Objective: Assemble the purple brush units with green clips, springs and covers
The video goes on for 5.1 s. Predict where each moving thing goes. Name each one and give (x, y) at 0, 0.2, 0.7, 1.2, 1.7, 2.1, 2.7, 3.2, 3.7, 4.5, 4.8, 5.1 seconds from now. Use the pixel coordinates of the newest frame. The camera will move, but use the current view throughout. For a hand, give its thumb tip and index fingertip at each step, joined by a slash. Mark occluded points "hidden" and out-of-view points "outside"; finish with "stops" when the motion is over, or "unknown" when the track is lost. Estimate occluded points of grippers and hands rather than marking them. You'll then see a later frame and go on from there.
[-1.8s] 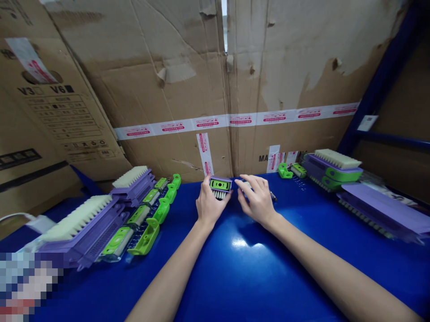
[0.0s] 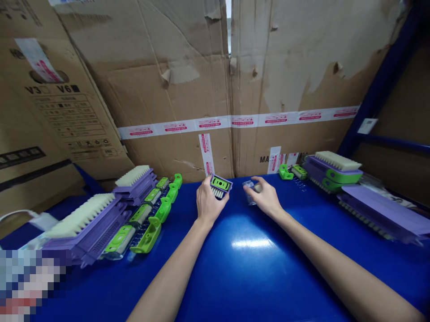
purple brush with green end: (220, 186) (221, 186) (221, 186) (222, 187) (223, 188) (221, 190) (221, 190) (218, 189) (218, 185) (218, 187) (209, 186) (207, 186)
small white and green sponge head: (251, 190) (252, 188) (258, 185) (244, 188) (245, 186) (243, 188) (243, 187) (239, 187) (241, 189) (239, 190) (227, 182) (225, 180)
left hand: (226, 191)/(211, 175) (223, 193)/(216, 176) (222, 195)/(219, 176) (226, 199)/(226, 181) (229, 199)/(226, 182) (231, 201)/(231, 181) (236, 199)/(228, 179) (228, 197)/(228, 181) (228, 196)/(232, 184) (228, 196)/(233, 184) (219, 192)/(218, 177) (217, 192)/(214, 175)
right hand: (245, 185)/(250, 179) (246, 191)/(250, 178) (249, 182)/(254, 180) (241, 191)/(245, 174) (243, 185)/(247, 177) (241, 188)/(245, 176) (243, 188)/(244, 171) (240, 188)/(240, 177) (243, 182)/(239, 182) (240, 182)/(239, 186) (246, 181)/(242, 180) (251, 185)/(255, 178)

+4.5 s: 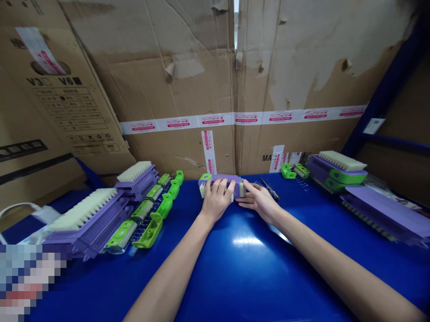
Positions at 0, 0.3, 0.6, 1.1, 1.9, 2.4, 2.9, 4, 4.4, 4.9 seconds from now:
purple brush with green end: (220, 184) (210, 183) (209, 183) (211, 183) (221, 187) (222, 188) (221, 188) (228, 190) (233, 189) (229, 185)
small white and green sponge head: (241, 188) (229, 180) (227, 178) (229, 178) (242, 191) (242, 190) (243, 190) (248, 192) (250, 192) (245, 186)
clear plastic cover: hidden hidden (253, 189) (243, 191) (245, 192) (245, 190) (246, 191) (250, 193) (251, 194) (247, 186)
left hand: (230, 194)/(235, 182) (220, 190)/(220, 174) (218, 189)/(217, 173) (221, 190)/(217, 173) (229, 198)/(235, 184) (230, 198)/(235, 184) (232, 199)/(236, 184) (238, 201)/(235, 180) (238, 200)/(232, 178) (227, 194)/(224, 177)
right hand: (242, 180)/(241, 184) (249, 179)/(244, 178) (254, 183)/(257, 176) (246, 197)/(248, 176) (243, 188)/(251, 169) (240, 196)/(243, 176) (240, 195)/(244, 175) (243, 188)/(248, 175) (248, 184)/(252, 176) (255, 178)/(254, 171)

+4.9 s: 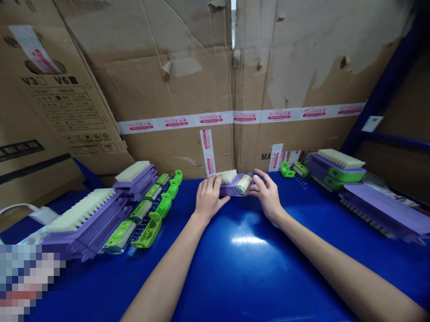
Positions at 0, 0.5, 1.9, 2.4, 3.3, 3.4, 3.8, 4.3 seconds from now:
purple brush with green end: (228, 184) (230, 182) (240, 186) (240, 186) (240, 186) (240, 186) (240, 186) (234, 181)
small white and green sponge head: (244, 184) (225, 163) (227, 171) stops
clear plastic cover: (246, 185) (224, 161) (226, 172) stops
purple brush body with logo: (387, 210) (387, 210) (387, 210) (386, 205) (292, 228) (283, 231) (249, 239) (239, 231)
left hand: (226, 193)/(223, 176) (229, 181)/(219, 180) (215, 181)/(214, 195) (216, 182)/(217, 194) (218, 182)/(217, 194) (218, 182)/(218, 194) (210, 177)/(214, 187) (205, 178)/(208, 188)
right hand: (254, 176)/(253, 170) (230, 206)/(243, 171) (274, 168)/(273, 161) (344, 204)/(354, 202) unknown

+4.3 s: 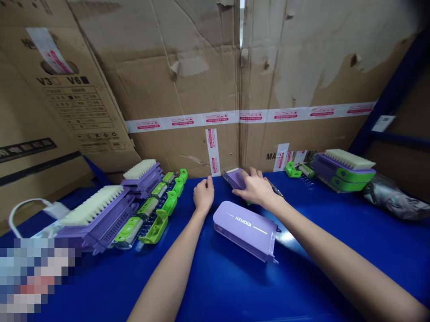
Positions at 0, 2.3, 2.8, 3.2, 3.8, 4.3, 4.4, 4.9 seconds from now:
purple brush with green end: (240, 181) hidden hidden (394, 214) stops
clear plastic cover: (231, 172) hidden hidden (360, 193) stops
purple brush body with logo: (245, 230) (245, 230) (245, 230) (245, 230) (245, 230) (240, 194) (239, 191) (244, 184)

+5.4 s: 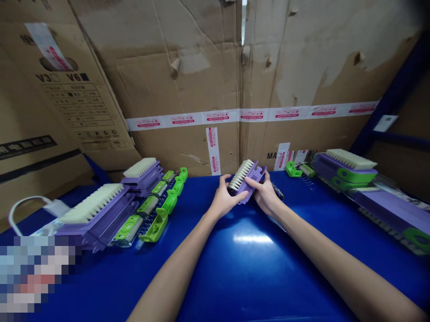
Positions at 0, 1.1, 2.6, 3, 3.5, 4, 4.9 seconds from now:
purple brush body with logo: (247, 181) (232, 184) (232, 183) (232, 183) (233, 183) (232, 183) (230, 181)
green end clip: (293, 169) (293, 169) (296, 169) (296, 168) (256, 179) (256, 181) (252, 176)
left hand: (247, 194)/(231, 176) (224, 191)/(212, 174) (225, 192)/(217, 182) (225, 191)/(217, 183) (230, 194)/(223, 173) (236, 198)/(234, 179) (242, 194)/(246, 186)
right hand: (247, 178)/(257, 165) (252, 191)/(249, 180) (291, 181)/(287, 173) (293, 175)/(287, 170) (262, 181)/(254, 175) (257, 188)/(254, 177) (249, 190)/(239, 178)

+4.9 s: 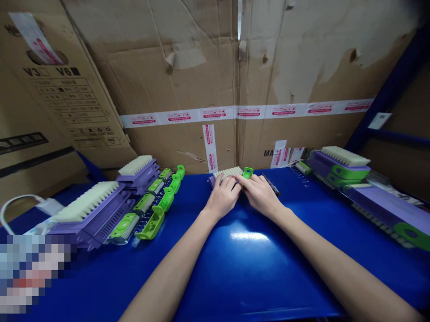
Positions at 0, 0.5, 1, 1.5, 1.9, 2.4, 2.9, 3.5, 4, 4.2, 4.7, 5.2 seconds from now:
purple brush body with logo: (226, 178) (225, 179) (228, 179) (230, 181) (231, 182) (231, 183) (231, 183) (232, 184) (232, 181) (230, 181) (229, 182) (233, 184)
green end clip: (248, 174) (245, 176) (257, 175) (251, 184) (250, 186) (247, 189) (249, 189) (245, 191) (249, 182) (243, 173) (239, 176) (242, 194)
left hand: (239, 191)/(243, 183) (241, 189)/(239, 190) (239, 192)/(237, 189) (232, 193)/(233, 182) (233, 193)/(232, 181) (232, 194)/(221, 170) (232, 194)/(219, 173) (233, 194)/(220, 173) (232, 185)/(215, 168) (235, 190)/(218, 167) (236, 196)/(221, 170) (235, 193)/(222, 170)
right hand: (245, 187)/(236, 175) (240, 192)/(253, 160) (249, 181)/(266, 160) (244, 193)/(253, 166) (245, 196)/(251, 168) (244, 198)/(250, 169) (246, 198)/(250, 170) (242, 198)/(246, 171) (246, 193)/(244, 167) (249, 188)/(239, 170) (248, 189)/(236, 175) (241, 197)/(248, 167)

